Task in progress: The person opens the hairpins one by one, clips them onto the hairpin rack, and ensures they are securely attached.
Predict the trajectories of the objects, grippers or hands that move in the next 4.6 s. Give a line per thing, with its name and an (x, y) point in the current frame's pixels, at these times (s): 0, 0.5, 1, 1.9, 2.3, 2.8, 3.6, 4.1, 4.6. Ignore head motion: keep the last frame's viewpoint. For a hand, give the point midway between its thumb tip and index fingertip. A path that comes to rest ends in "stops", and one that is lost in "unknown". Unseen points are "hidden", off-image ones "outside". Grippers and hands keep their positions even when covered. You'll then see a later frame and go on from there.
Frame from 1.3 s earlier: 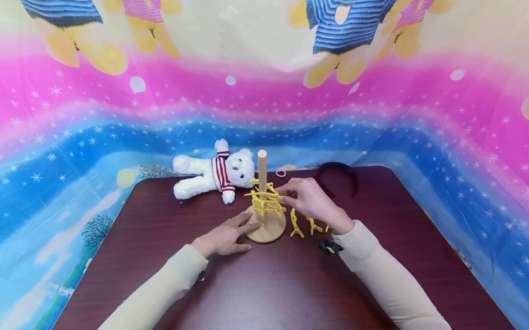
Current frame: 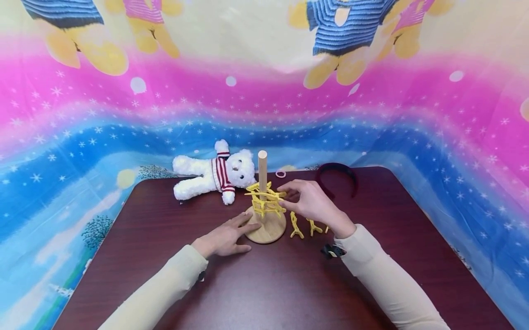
yellow hair clip: (326, 229) (326, 229) (326, 229) (326, 229) (326, 229) (326, 229) (323, 217) stops
right hand: (281, 198) (283, 198) (294, 199) (319, 208) (330, 214) (333, 222) (333, 231) stops

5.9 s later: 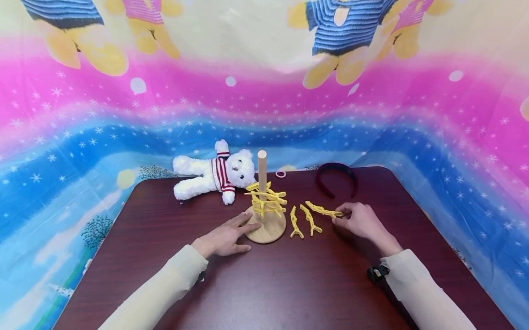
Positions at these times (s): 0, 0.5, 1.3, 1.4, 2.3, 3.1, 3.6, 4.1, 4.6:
yellow hair clip: (323, 211) (321, 205) (308, 195) (306, 195) (289, 188) (269, 187) stops
right hand: (338, 217) (336, 211) (324, 202) (322, 201) (305, 195) (288, 190) (283, 190) stops

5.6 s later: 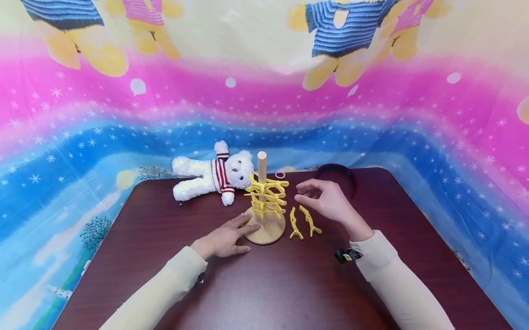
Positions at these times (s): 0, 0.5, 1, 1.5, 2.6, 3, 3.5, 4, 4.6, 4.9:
yellow hair clip: (309, 220) (309, 220) (309, 220) (309, 220) (311, 218) (310, 218) (310, 218) (311, 215) (313, 204) (313, 200)
right hand: (298, 195) (307, 205) (312, 218) (316, 227) (317, 233) (318, 233) (318, 232) (321, 226) (324, 214) (324, 209)

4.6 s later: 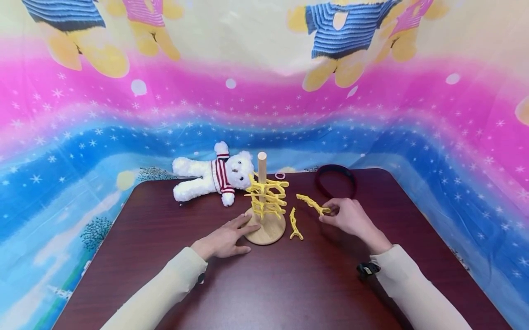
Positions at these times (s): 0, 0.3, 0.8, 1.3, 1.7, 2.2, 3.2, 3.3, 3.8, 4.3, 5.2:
yellow hair clip: (313, 204) (313, 200) (312, 189) (309, 181) (303, 178) (288, 178) (269, 176) stops
right hand: (324, 214) (324, 209) (324, 199) (323, 192) (318, 190) (304, 188) (285, 183) (284, 182) (282, 181) (283, 182) (287, 184)

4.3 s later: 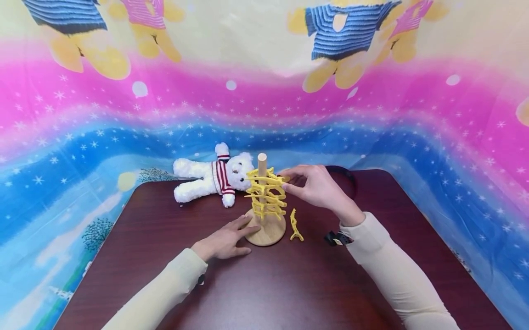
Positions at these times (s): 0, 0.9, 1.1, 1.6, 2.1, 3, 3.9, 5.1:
right hand: (283, 182) (287, 185) (293, 187) (300, 205) (301, 225) (302, 234) (304, 233) (313, 222)

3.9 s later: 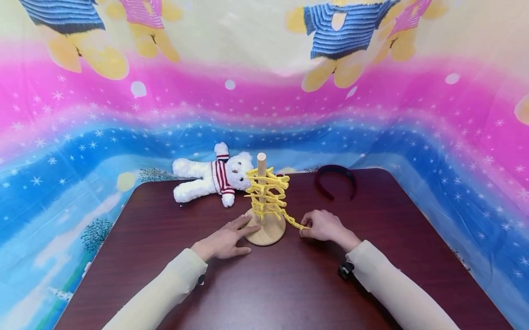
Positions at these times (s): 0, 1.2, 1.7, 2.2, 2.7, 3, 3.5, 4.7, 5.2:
yellow hair clip: (293, 222) (299, 215) (305, 204) (305, 193) (305, 177) (301, 173) (288, 172) (266, 171) (268, 169)
right hand: (304, 232) (313, 221) (318, 209) (318, 200) (321, 186) (319, 182) (307, 180) (285, 175) (285, 173)

